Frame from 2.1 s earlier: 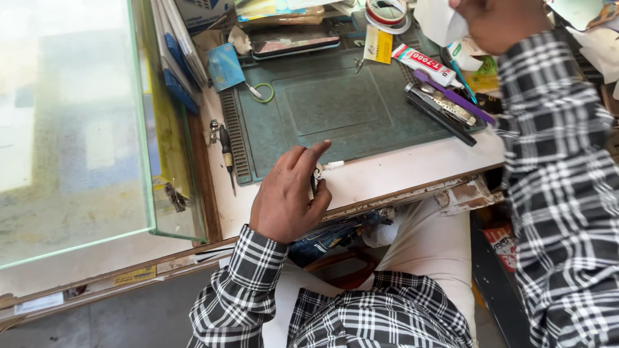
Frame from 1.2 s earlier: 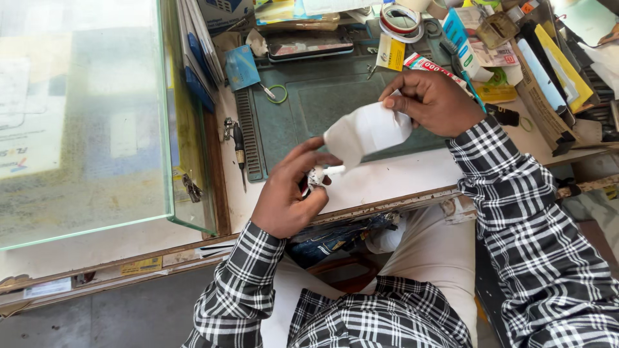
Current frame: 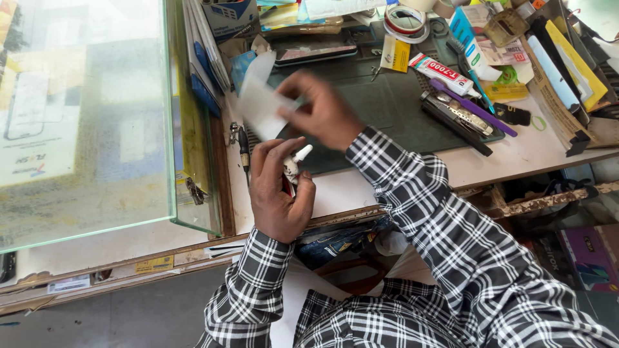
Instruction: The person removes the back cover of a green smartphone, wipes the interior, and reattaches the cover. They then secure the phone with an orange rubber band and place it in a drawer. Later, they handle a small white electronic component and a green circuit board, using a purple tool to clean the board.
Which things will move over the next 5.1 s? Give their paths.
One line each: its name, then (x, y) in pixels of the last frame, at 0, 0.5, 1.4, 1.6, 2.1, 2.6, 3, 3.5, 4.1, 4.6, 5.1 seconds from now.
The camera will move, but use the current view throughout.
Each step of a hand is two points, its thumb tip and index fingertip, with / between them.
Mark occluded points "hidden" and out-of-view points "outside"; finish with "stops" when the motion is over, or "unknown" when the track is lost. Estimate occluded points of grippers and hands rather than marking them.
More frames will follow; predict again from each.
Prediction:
white paper sheet: (261, 97) (227, 132) stops
small crumpled glue tube: (291, 168) (295, 165) (449, 31) stops
left hand: (301, 175)/(299, 140) (314, 168)/(276, 116) (326, 169)/(310, 129) (331, 172)/(321, 141) (354, 187)/(350, 176) (149, 266)/(163, 264) (140, 244)/(145, 243) outside/(30, 291) (129, 236)/(146, 242) (129, 235)/(135, 238) (103, 252)/(95, 256)
right hand: (275, 115)/(272, 97) (307, 162)/(301, 149) unknown

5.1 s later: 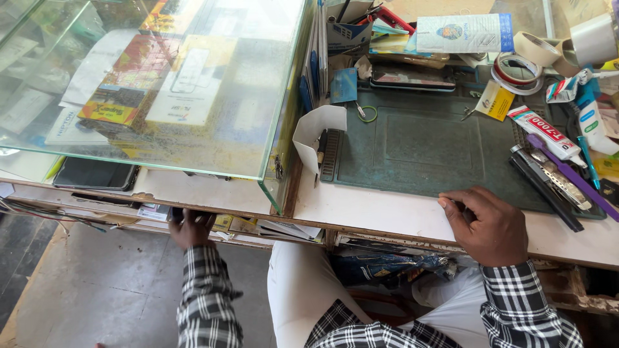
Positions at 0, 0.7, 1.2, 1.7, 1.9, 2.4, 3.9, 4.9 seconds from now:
blue smartphone: (178, 214) (250, 282) (241, 273) (217, 270) (218, 269) (208, 264) (205, 247) (212, 208)
left hand: (181, 195)/(174, 197) (248, 261)/(244, 261) (246, 254)/(221, 242) (217, 250)/(190, 247) (216, 252)/(188, 248) (193, 266)/(165, 252) (195, 241)/(157, 237) (211, 195)/(203, 193)
right hand: (442, 202)/(447, 197) (439, 201)/(444, 197) (441, 202)/(446, 198) (440, 203)/(444, 198) (440, 202)/(444, 198) (449, 196)/(456, 195) (457, 193)/(464, 193) (453, 192)/(463, 194)

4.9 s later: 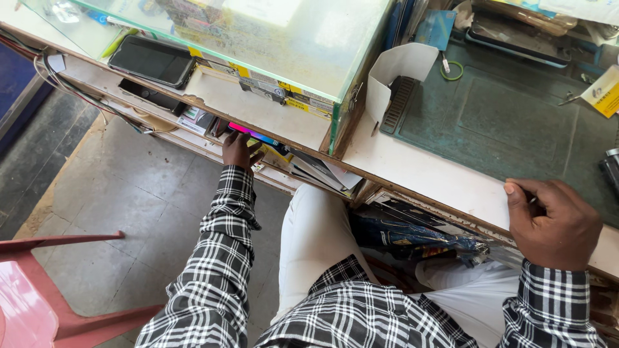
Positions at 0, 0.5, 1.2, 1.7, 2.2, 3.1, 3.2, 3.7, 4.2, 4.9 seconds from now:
white paper sheet: (392, 70) (392, 70) (392, 70) (392, 70) (391, 61) (503, 198) (494, 194) (483, 104) outside outside
left hand: (249, 121)/(241, 118) (138, 70)/(157, 83) (197, 105)/(180, 104) (381, 179)/(379, 174) (407, 156)/(409, 115) (473, 290)/(468, 280) (471, 290)/(464, 279) (413, 150)/(416, 119) (414, 163)/(406, 161) (418, 170)/(403, 173)
right hand: (507, 183)/(516, 188) (504, 182)/(512, 187) (494, 183)/(499, 185) (483, 182)/(489, 183) (481, 182)/(487, 183) (464, 206)/(505, 164) (463, 211)/(491, 179) (490, 88)/(501, 91) outside outside

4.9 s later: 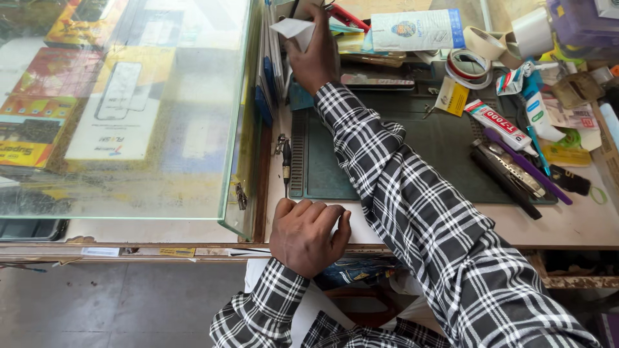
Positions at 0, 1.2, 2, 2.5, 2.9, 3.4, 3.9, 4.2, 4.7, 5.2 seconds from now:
white paper sheet: (294, 31) (272, 29) (281, 50) stops
thin metal blade tool: (322, 115) (322, 115) (322, 115) (319, 108) (438, 106) hidden hidden hidden hidden hidden
left hand: (346, 212)/(335, 220) (348, 217)/(335, 228) (345, 217)/(334, 228) (340, 210)/(327, 221) (333, 207)/(322, 213) (330, 206)/(321, 210) (335, 211)/(328, 203) (337, 219)/(332, 208) (339, 221)/(335, 217) (342, 221)/(338, 212)
right hand: (274, 20)/outside outside/(264, 17) (300, 39)/(312, 53) (316, 117)/(327, 112) (462, 120)/(472, 130) (540, 161)/(553, 162) (539, 235)/(542, 239) (603, 255)/(572, 258) (587, 243)/(553, 241) (588, 240)/(582, 209)

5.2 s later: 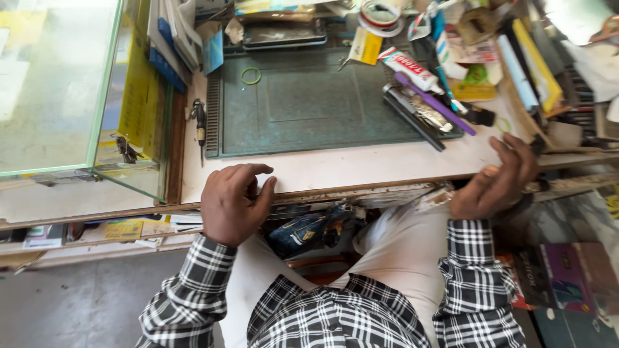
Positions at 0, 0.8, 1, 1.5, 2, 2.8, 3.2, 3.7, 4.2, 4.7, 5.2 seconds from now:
small green circuit board: (346, 43) (346, 43) (349, 44) (354, 47) (358, 50) (348, 36) (332, 32) (324, 39) (328, 39) (336, 45) (335, 45)
left hand: (273, 180)/(268, 173) (300, 23)/(294, 23) (321, 56)/(314, 57) (330, 76)/(324, 73) (333, 87)/(328, 83) (325, 60)/(319, 41) (318, 51)/(314, 50) (311, 43)/(307, 41) (317, 48)/(312, 46) (327, 55)/(322, 53) (326, 52)/(322, 51)
right hand: (493, 166)/(493, 141) (369, 103)/(373, 98) (379, 59)/(376, 52) (357, 50)/(369, 40) (363, 52)/(363, 47) (351, 21)/(349, 26) (346, 26)/(342, 20) (335, 43)/(328, 30) (401, 15)/(395, 6) (444, 19)/(448, 22) (510, 37)/(517, 49)

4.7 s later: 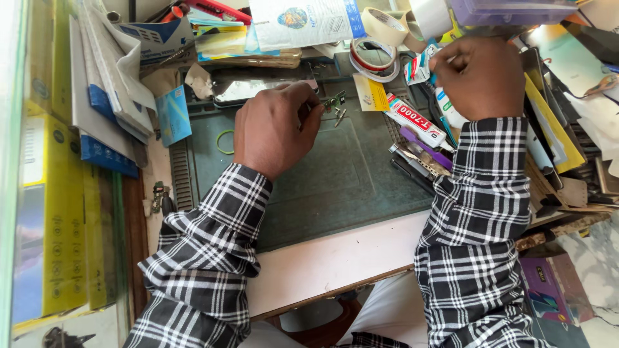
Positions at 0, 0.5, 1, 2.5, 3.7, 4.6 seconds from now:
small green circuit board: (333, 101) (331, 100) (329, 103) (329, 88) (315, 78) (312, 81)
purple toothbrush: (427, 148) (427, 148) (431, 155) (381, 78) (365, 92) (361, 86)
left hand: (319, 109)/(312, 106) (318, 105)/(312, 102) (314, 109)/(308, 107) (315, 107)/(307, 102) (299, 96)/(294, 95) (292, 91)/(288, 97)
right hand: (438, 59)/(440, 62) (526, 96)/(531, 106) (438, 186)/(444, 171) (354, 77)/(371, 72) (342, 93)/(357, 88) (339, 89)/(359, 90)

